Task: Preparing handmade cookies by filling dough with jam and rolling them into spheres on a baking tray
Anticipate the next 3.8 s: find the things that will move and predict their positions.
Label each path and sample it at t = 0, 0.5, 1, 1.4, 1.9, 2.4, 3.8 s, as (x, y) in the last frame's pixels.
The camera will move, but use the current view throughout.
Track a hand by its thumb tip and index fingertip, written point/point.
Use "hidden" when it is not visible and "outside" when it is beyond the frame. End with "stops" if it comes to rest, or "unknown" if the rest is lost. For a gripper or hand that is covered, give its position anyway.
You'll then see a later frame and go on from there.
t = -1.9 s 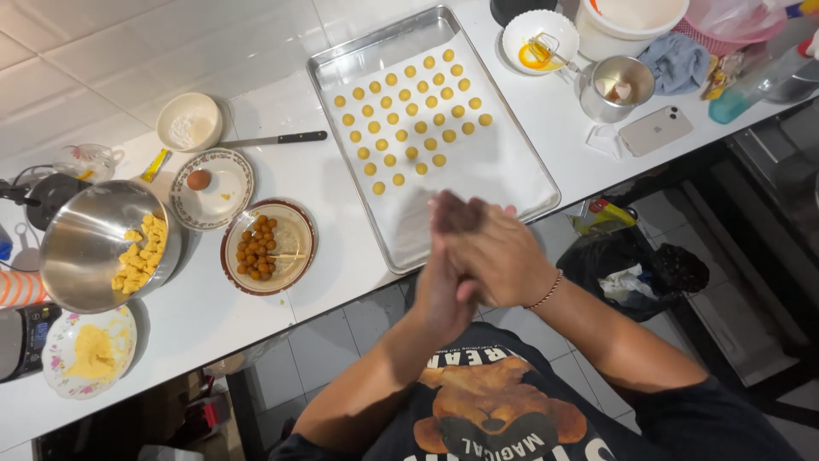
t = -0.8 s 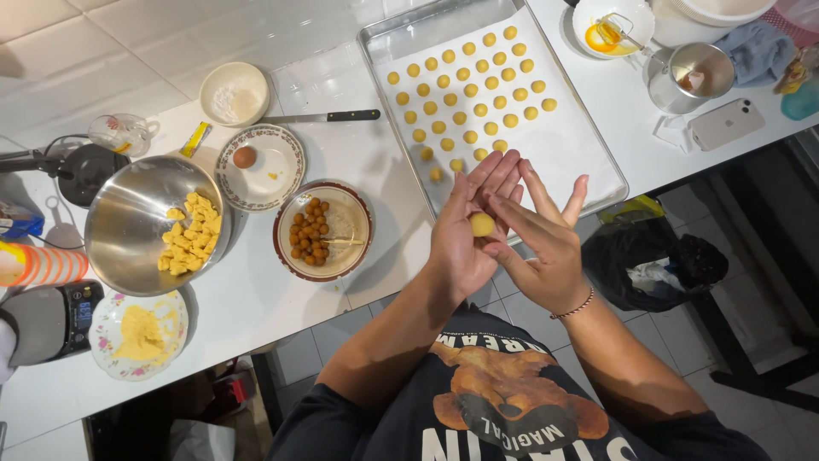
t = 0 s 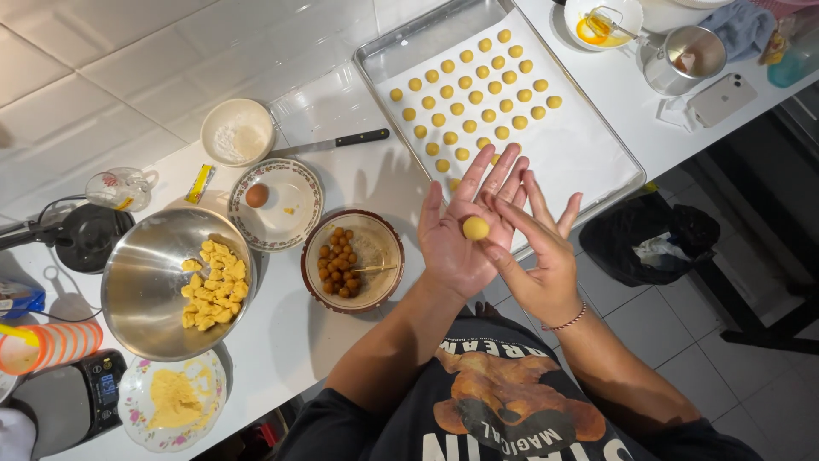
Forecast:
round yellow dough ball: (475, 228) (480, 235) (477, 230) (492, 234) (503, 223) (580, 165) (535, 137)
left hand: (437, 180)/(492, 145) (441, 180)/(510, 163) (454, 176)/(512, 153) (473, 171)/(529, 148) (461, 165)/(522, 138) (397, 193)/(429, 166) (393, 289)/(391, 258)
right hand: (483, 250)/(493, 204) (482, 249)/(479, 217) (495, 308)/(489, 221) (493, 247)/(494, 220) (485, 232)/(497, 209) (571, 175)/(577, 153) (535, 142)/(531, 131)

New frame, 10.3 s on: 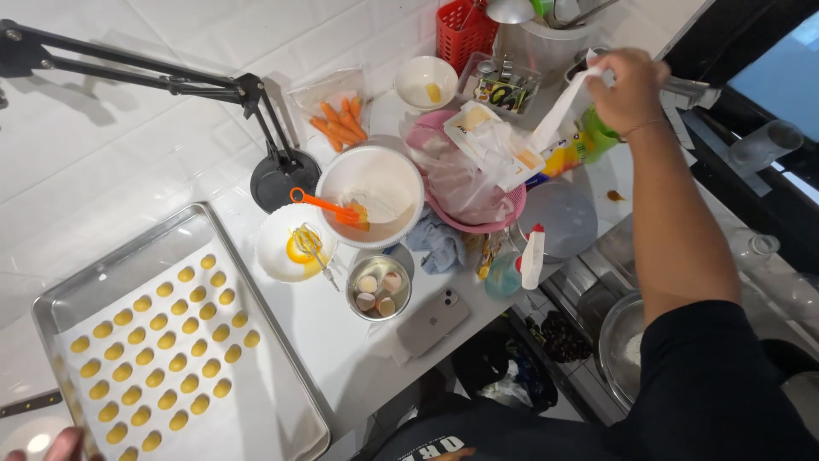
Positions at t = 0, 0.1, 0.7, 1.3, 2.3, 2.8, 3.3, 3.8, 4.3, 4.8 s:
white paper tissue: (563, 109) (579, 89) (324, 414) hidden hidden hidden outside outside outside outside
right hand: (590, 80)/(590, 72) (631, 50)/(628, 42) outside outside outside outside outside outside outside outside

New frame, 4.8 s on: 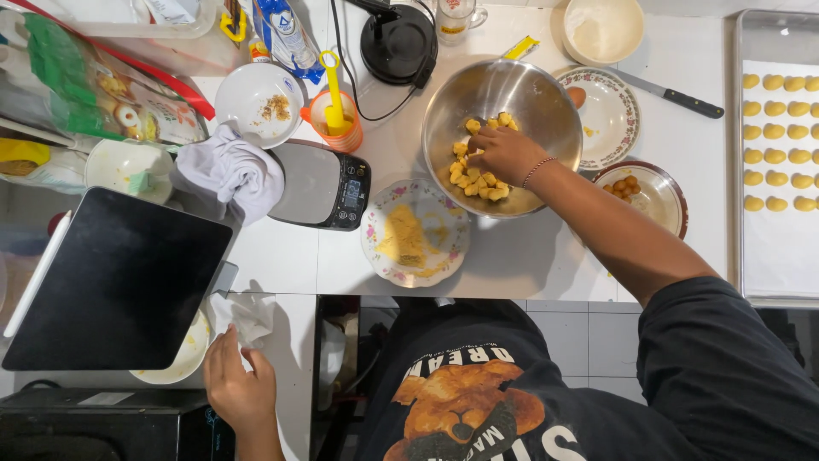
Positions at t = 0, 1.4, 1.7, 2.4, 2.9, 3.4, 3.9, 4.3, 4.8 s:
piece of yellow dough: hidden (703, 273) (699, 269) (535, 257) (563, 236) (686, 268) (688, 271) (690, 274) (676, 277)
small scrap of yellow dough: hidden hidden (746, 281) (647, 185) (606, 145) stops
left hand: (235, 351)/(232, 328) (699, 283)/(688, 255) (701, 273)/(688, 249) (538, 265)/(528, 243) (562, 241)/(555, 224) (684, 263)/(674, 252) (699, 200)/(755, 201) (698, 200)/(778, 193) (675, 206)/(768, 208)
right hand: (482, 168)/(468, 165) (718, 284)/(724, 279) (724, 276)/(727, 267) (598, 142)/(596, 140) (625, 223)/(632, 194) (706, 271)/(710, 266) (693, 303)/(689, 275) (712, 288)/(735, 227) (673, 281)/(669, 283)

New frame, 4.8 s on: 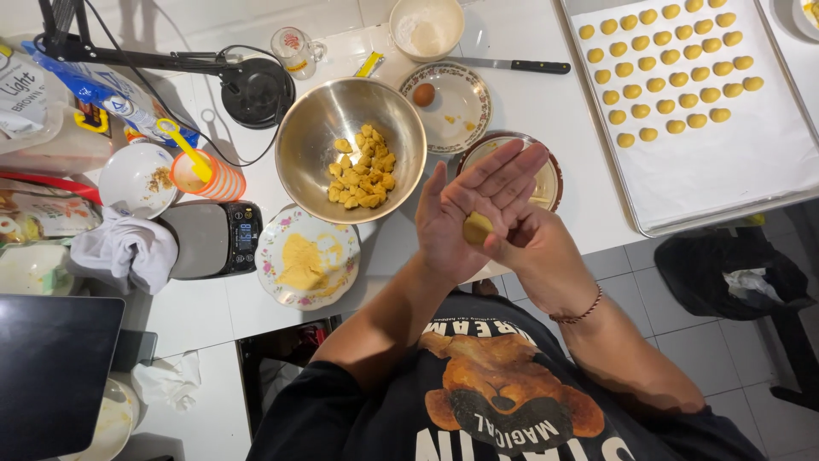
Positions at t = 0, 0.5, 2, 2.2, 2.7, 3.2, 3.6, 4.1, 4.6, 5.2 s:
piece of yellow dough: (477, 228) (470, 225) (450, 225) (444, 224) (359, 249) (335, 276) (332, 270) (341, 239) stops
wooden toothpick: (529, 195) (529, 195) (529, 195) (529, 195) (520, 191) (525, 191) (528, 207) (521, 205) (517, 206) (511, 206)
left hand: (438, 163)/(522, 141) (429, 163)/(515, 142) (396, 174)/(484, 143) (391, 176)/(474, 144) (296, 219)/(349, 174) (266, 268)/(302, 211) (264, 259)/(302, 206) (275, 218)/(321, 172) (280, 212)/(326, 170) (281, 216)/(326, 174)
right hand: (481, 232)/(489, 234) (483, 217)/(487, 235) (452, 214)/(460, 226) (451, 224)/(466, 236) (539, 202)/(539, 192) (547, 202)/(540, 199) (549, 213)/(551, 213) (539, 210)/(538, 211) (533, 210)/(532, 212) (522, 212)/(522, 214)

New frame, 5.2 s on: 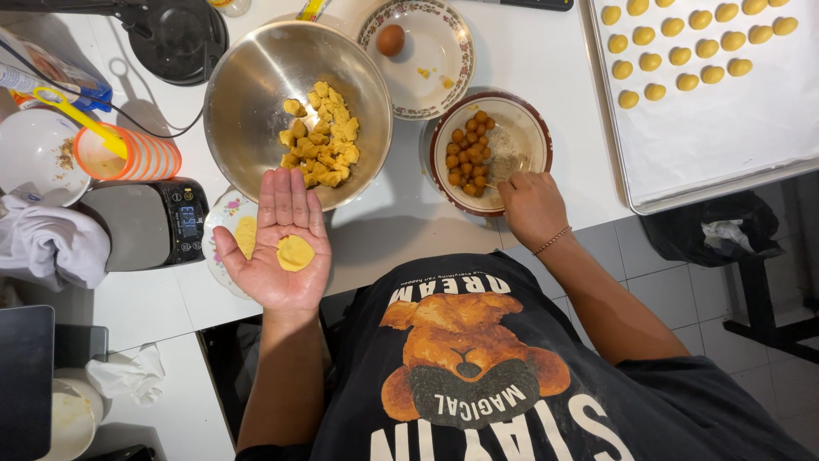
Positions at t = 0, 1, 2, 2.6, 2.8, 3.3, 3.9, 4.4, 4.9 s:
piece of yellow dough: (294, 252) (422, 231) (403, 230) (297, 282) (300, 294) (337, 267) (408, 276) (401, 286) (411, 279)
small scrap of yellow dough: (447, 82) (447, 82) (447, 82) (447, 82) (455, 100) (487, 166) (431, 300) (404, 298) (415, 284)
wooden toothpick: (494, 184) (448, 241) (429, 246) (509, 177) stops
brown jam ball: hidden (434, 233) (401, 234) (297, 282) (300, 294) (337, 267) (409, 278) stops
left hand: (216, 233)/(268, 176) (358, 175)/(445, 136) (339, 178)/(412, 137) (215, 279)/(248, 205) (217, 297)/(243, 223) (262, 244)/(304, 187) (359, 218)/(432, 186) (363, 223)/(439, 191) (364, 226)/(433, 186)
right hand: (506, 192)/(506, 194) (472, 240)/(461, 237) (472, 244)/(459, 240) (471, 91)/(473, 79) (449, 85)/(454, 80) (489, 163)/(485, 164) (429, 299)/(437, 283) (405, 289)/(410, 280) (417, 294)/(420, 270)

